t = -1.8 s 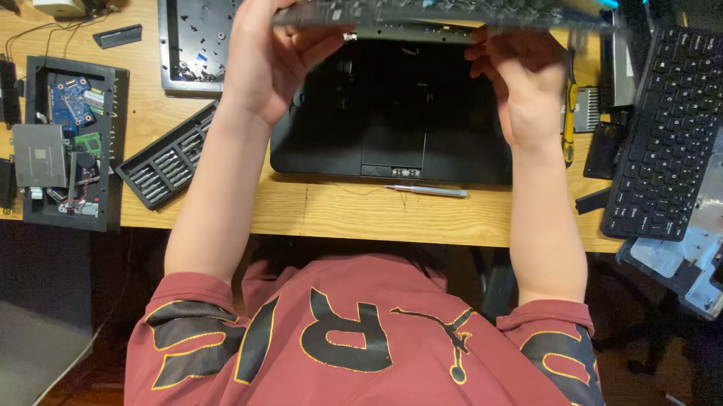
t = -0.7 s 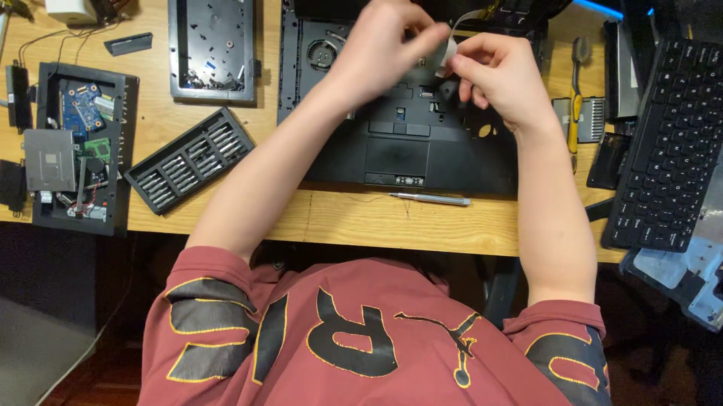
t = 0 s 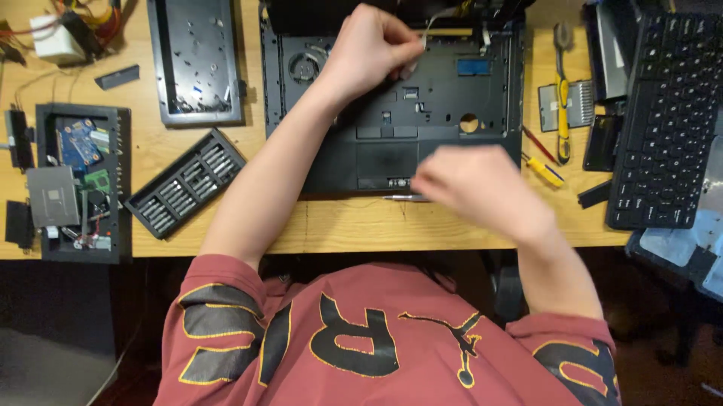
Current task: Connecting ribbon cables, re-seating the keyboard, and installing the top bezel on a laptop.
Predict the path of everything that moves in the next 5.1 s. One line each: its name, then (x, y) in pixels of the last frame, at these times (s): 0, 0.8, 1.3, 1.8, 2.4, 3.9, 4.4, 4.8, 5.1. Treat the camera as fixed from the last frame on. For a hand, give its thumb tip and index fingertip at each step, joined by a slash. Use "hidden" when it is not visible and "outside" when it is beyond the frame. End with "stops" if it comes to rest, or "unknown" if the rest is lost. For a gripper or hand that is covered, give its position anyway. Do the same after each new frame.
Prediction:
white ribbon cable: (427, 30) (431, 38) (432, 32) (436, 40) (436, 48) (428, 51) stops
silver precision screwdriver: (404, 197) (431, 216) stops
left hand: (420, 45)/(415, 58) (422, 54)/(419, 59) (420, 52)/(416, 59) (430, 57)/(423, 65) (427, 62)/(423, 70) (423, 63)/(421, 66) (414, 58)/(411, 64) (417, 59)/(414, 66) (418, 63)/(411, 71)
right hand: (421, 184)/(428, 176) (446, 219)/(452, 212) (538, 158)/(546, 151) (528, 146)/(537, 140) (525, 147)/(531, 135) (541, 25)/(542, 14) (543, 146)/(544, 132) (550, 148)/(555, 137) (549, 146)/(552, 132)

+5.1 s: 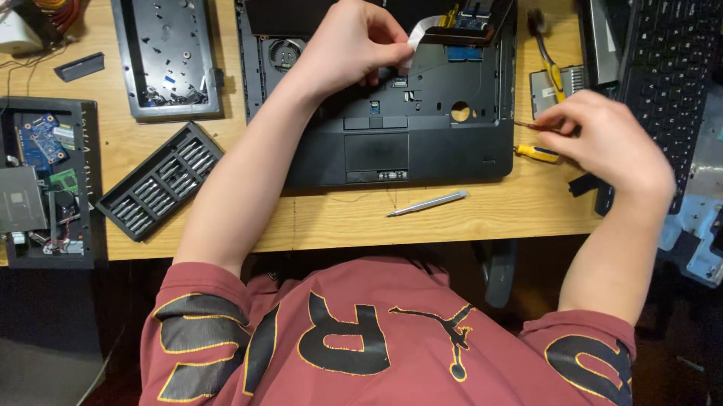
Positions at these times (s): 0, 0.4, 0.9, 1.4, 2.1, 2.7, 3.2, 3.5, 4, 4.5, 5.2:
white ribbon cable: (419, 29) (417, 29) (414, 30) (412, 31) (415, 36) (416, 39) (415, 41) (416, 43) stops
thin red pry tool: (535, 126) (562, 121) (460, 54) (444, 62) (455, 52) (454, 52) (456, 53) (464, 52) (447, 50) (446, 55) hidden
left hand: (410, 48)/(403, 56) (409, 45)/(403, 48) (404, 47)/(402, 55) (402, 47)/(403, 49) (405, 55)/(403, 63) (404, 60)/(404, 66) (403, 60)/(402, 65) (402, 63)/(401, 67) (402, 59)/(402, 62) (401, 65)/(399, 67) (395, 67)/(397, 62)
right hand: (543, 133)/(546, 119) (558, 112)/(558, 106) (442, 56)/(430, 65) (423, 69)/(416, 72) (440, 52)/(432, 62) (441, 50)/(435, 65) (442, 54)/(435, 69) (456, 71)/(437, 71) (445, 65)/(450, 62) (441, 75)/(439, 70) (450, 66)/(440, 58)

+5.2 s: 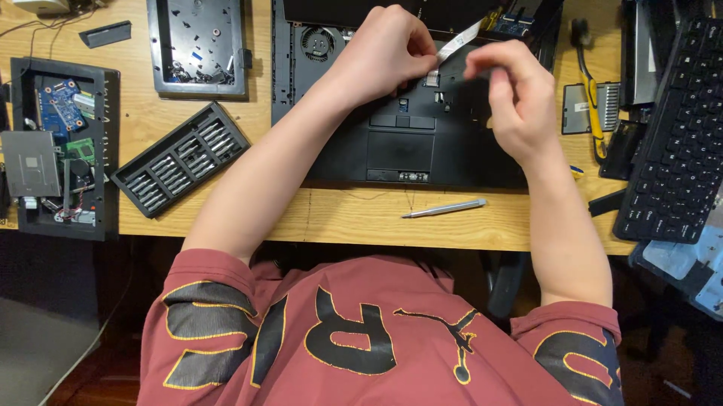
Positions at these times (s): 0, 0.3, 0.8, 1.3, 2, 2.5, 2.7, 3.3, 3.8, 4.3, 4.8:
left hand: (433, 61)/(434, 57) (432, 60)/(432, 57) (431, 63)/(430, 61) (433, 66)/(429, 63) (431, 73)/(428, 70) (430, 74)/(426, 65) (428, 76)/(425, 67) (426, 76)/(428, 68) (427, 73)/(426, 65) (424, 70)/(423, 67) (432, 73)/(429, 67)
right hand: (490, 65)/(481, 56) (461, 104)/(433, 80) (459, 101)/(434, 79) (446, 74)/(450, 63) (444, 75)/(448, 72) (448, 70)/(451, 67) (447, 73)/(452, 70) (485, 64)/(471, 63) (442, 71)/(450, 67) (441, 73)/(451, 65) (518, 78)/(473, 96)

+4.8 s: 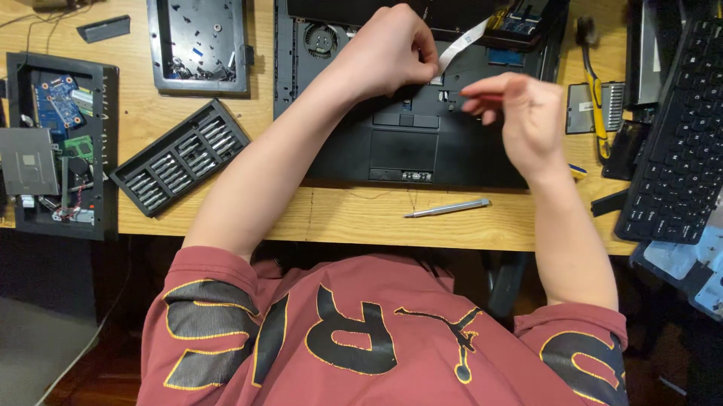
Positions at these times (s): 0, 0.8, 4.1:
white ribbon cable: (458, 46) (458, 43) (435, 59)
thin red pry tool: hidden (477, 81) (464, 97)
right hand: (521, 73)/(475, 91) (459, 79)/(449, 77) (443, 88)/(440, 82)

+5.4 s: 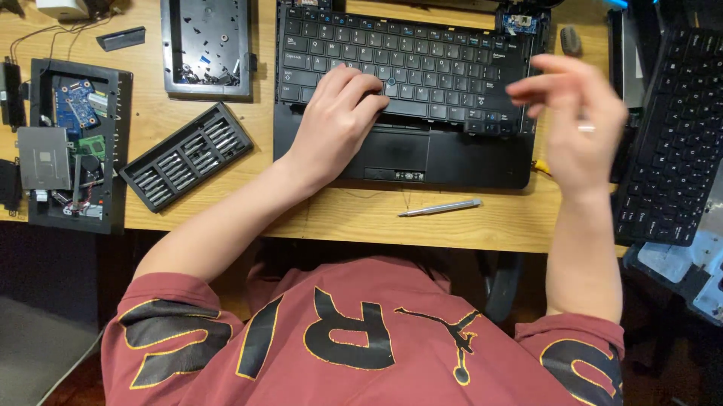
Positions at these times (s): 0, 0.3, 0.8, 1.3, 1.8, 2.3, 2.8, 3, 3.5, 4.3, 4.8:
thin red pry tool: (584, 124) (521, 66) (519, 66) (507, 81) (493, 104) (493, 106) (495, 105) (494, 105) (493, 53) (438, 16) (435, 20)
left hand: (377, 112)/(380, 101) (385, 120)/(388, 101) (386, 132)/(390, 105) (364, 147)/(355, 100) (369, 148)/(360, 106) (368, 146)/(355, 103) (364, 146)/(348, 100) (350, 146)/(331, 98) (344, 145)/(327, 104) (340, 144)/(323, 105) (338, 143)/(336, 102)
right hand: (563, 72)/(542, 60) (476, 99)/(490, 60) (475, 99)/(489, 63) (469, 109)/(479, 82) (471, 121)/(468, 99) (474, 122)/(468, 96) (475, 123)/(470, 95) (474, 124)/(469, 97) (466, 82)/(464, 74) (415, 38)/(413, 28) (417, 45)/(413, 33)

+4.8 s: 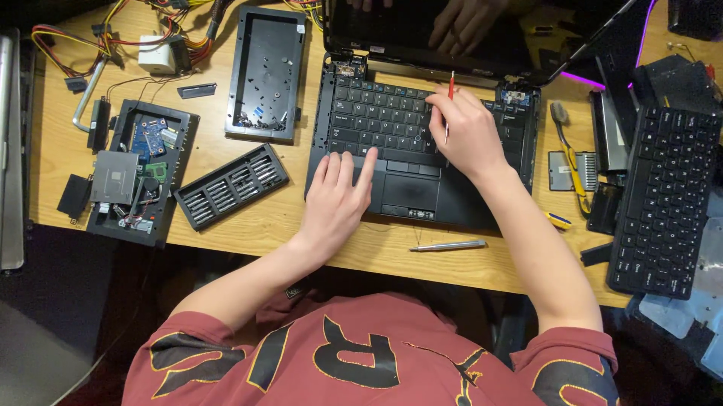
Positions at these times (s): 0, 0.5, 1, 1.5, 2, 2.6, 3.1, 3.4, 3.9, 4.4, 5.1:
thin red pry tool: (451, 92) (482, 149) (502, 165) (523, 172) (537, 165) hidden hidden hidden hidden hidden hidden
left hand: (364, 185)/(366, 150) (365, 187)/(368, 151) (368, 190)/(370, 154) (429, 170)/(442, 115) (420, 152)/(424, 109) (412, 145)/(418, 99) (413, 150)/(429, 123) (414, 149)/(428, 124) (464, 134)/(471, 99) stops
right hand: (435, 110)/(433, 101) (461, 173)/(458, 149) (484, 185)/(482, 168) (502, 194)/(506, 162) (510, 183)/(515, 164) (553, 180)/(545, 152) (513, 153)/(515, 140) (519, 149)/(521, 132) (519, 101)/(529, 101) (518, 104)/(529, 101) (530, 106)/(525, 103)

